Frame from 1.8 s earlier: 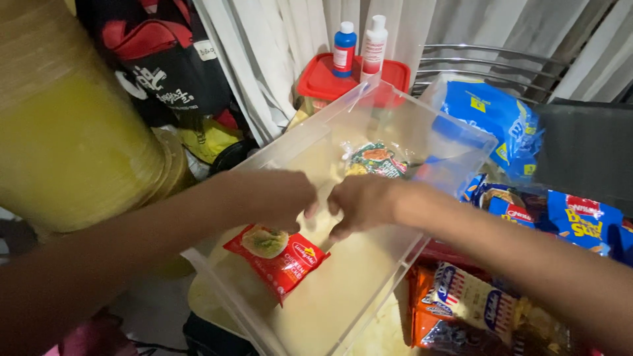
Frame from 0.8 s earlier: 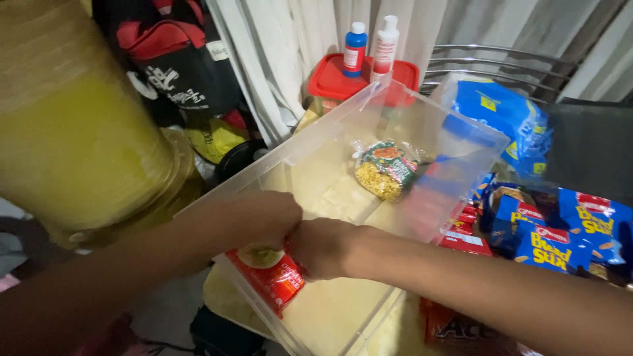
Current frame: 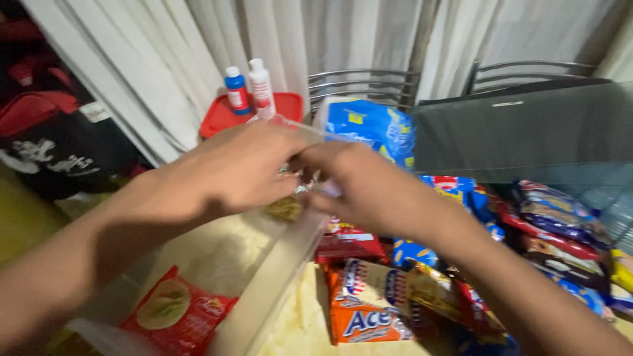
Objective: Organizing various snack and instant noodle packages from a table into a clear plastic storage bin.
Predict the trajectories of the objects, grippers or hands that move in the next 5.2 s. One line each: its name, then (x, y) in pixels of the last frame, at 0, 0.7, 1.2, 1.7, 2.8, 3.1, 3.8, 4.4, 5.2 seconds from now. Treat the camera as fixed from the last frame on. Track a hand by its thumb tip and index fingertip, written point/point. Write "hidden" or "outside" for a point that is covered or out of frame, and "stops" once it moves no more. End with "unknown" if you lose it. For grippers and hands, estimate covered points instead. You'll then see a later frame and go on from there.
blue Lucky Me beef noodle packet: hidden (418, 188) hidden hidden hidden (412, 165) (445, 145) (441, 139) (393, 124)
left hand: (293, 185)/(301, 169) (408, 172)/(410, 159) (398, 175)/(400, 170) (394, 170)/(396, 168) (401, 173)/(404, 168) (398, 150)/(405, 142) (421, 156)/(439, 94) (394, 162)/(432, 96) (348, 156)/(377, 81)
right hand: (305, 203)/(292, 171) (440, 174)/(432, 159) (420, 184)/(426, 175) (422, 186)/(417, 178) (416, 172)/(412, 159) (427, 148)/(427, 142) (457, 111)/(456, 107) (451, 102)/(450, 103) (406, 163)/(411, 83)

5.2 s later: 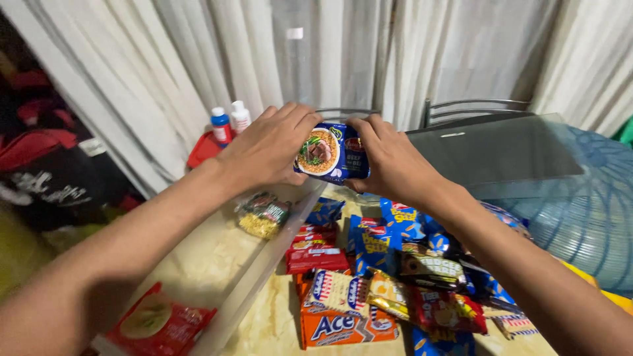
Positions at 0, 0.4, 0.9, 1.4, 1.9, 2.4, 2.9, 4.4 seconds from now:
blue Lucky Me beef noodle packet: (331, 153) (265, 191) (208, 266) (206, 294) (206, 298) (205, 302) (209, 292) (209, 292)
left hand: (300, 181)/(318, 119) (235, 217)/(248, 163) (187, 272)/(198, 236) (170, 304)/(201, 267) (169, 305)/(196, 275) (170, 307)/(198, 277) (139, 290)/(147, 237) (114, 319)/(115, 292)
right hand: (350, 186)/(347, 120) (288, 225)/(279, 159) (230, 296)/(229, 235) (210, 320)/(225, 272) (206, 326)/(223, 288) (206, 326)/(220, 294) (196, 276)/(182, 226) (221, 318)/(216, 274)

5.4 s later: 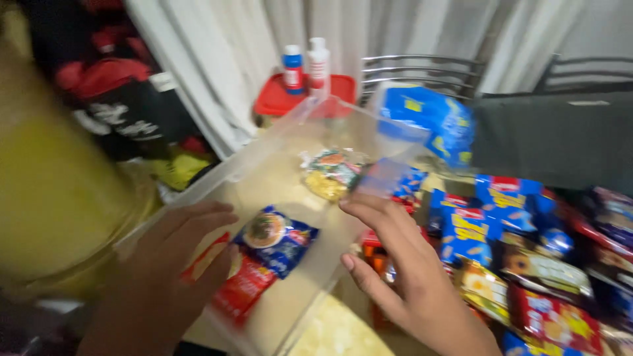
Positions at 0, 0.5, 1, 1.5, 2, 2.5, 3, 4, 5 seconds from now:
Quickchow beef noodle packet: (611, 218) (611, 218) (611, 218) (611, 218) (611, 218) (612, 218) outside (473, 152) (264, 192)
left hand: (230, 255)/(230, 220) (444, 295)/(464, 250) (541, 250)/(554, 219) (558, 249)/(562, 218) outside outside/(627, 195) outside (454, 204)/(446, 147) (220, 204)/(224, 151)
right hand: (348, 261)/(346, 208) (528, 280)/(545, 221) outside outside outside outside outside (531, 227)/(589, 165) (285, 223)/(288, 163)

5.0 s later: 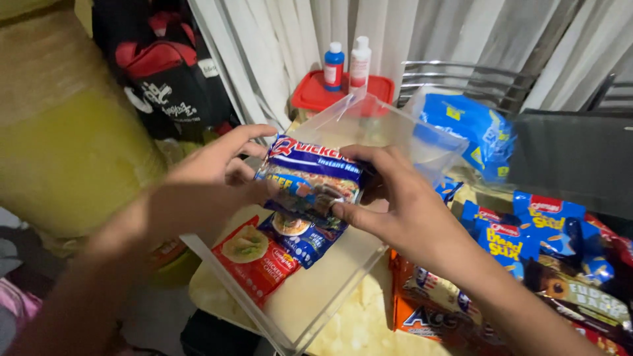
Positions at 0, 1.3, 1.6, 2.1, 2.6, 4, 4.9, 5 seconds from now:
Quickchow beef noodle packet: (312, 180) (258, 262) (257, 268) (259, 261) (281, 231) stops
left hand: (275, 186)/(279, 136) (249, 239)/(257, 224) (246, 249)/(244, 246) (249, 245)/(253, 238) (312, 220)/(306, 176) outside (611, 207)/(600, 206) (613, 210)/(609, 207)
right hand: (338, 212)/(345, 153) (278, 264)/(266, 220) (279, 277)/(278, 245) (285, 269)/(283, 241) (343, 234)/(332, 178) outside outside/(627, 209) outside/(628, 210)

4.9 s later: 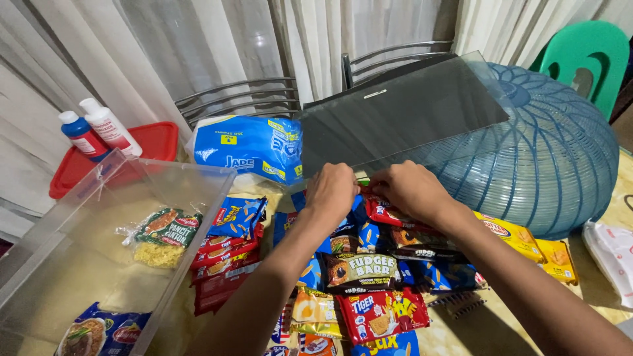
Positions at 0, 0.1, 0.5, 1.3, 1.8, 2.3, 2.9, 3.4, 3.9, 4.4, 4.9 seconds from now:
red chicken noodle packet: hidden hidden hidden (322, 190) (313, 193) (291, 185) (296, 175) (294, 197) (232, 244) (46, 326) outside
left hand: (357, 188)/(354, 188) (358, 190)/(358, 186) (354, 191)/(355, 189) (320, 170)/(323, 167) (292, 158)/(292, 154) (256, 144)/(254, 140) (243, 153)/(231, 137) (266, 252)/(243, 163) (197, 307)/(148, 228) outside outside
right hand: (378, 189)/(370, 183) (377, 190)/(370, 183) (373, 192)/(364, 184) (338, 172)/(337, 165) (311, 159)/(316, 156) (305, 190)/(309, 142) (327, 228)/(314, 143) (330, 251)/(307, 164) (271, 299)/(234, 202) outside/(3, 292) outside

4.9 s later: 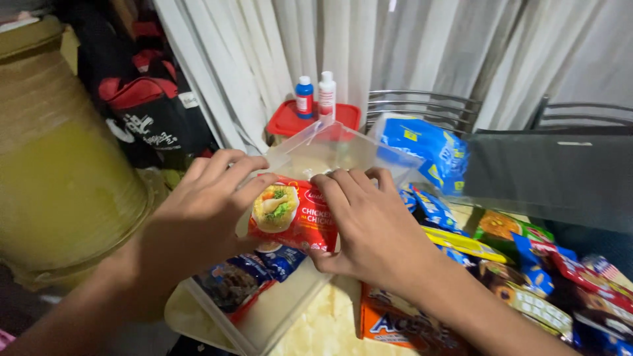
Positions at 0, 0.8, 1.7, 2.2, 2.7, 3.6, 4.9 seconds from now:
Quickchow beef noodle packet: (235, 279) (235, 279) (235, 279) (235, 279) (234, 284) (234, 289) (279, 203)
red chicken noodle packet: (293, 213) (278, 240) (278, 250) (263, 234) (276, 236) stops
left hand: (266, 247)/(276, 176) (244, 247)/(264, 218) (258, 230)/(262, 221) (220, 245)/(239, 226) (206, 272)/(229, 252) (214, 281)/(232, 260) (244, 230)/(255, 174)
right hand: (317, 253)/(320, 182) (282, 270)/(308, 228) (270, 276)/(300, 230) (267, 256)/(270, 219) (230, 303)/(252, 256) (236, 312)/(249, 271) (309, 224)/(288, 173)

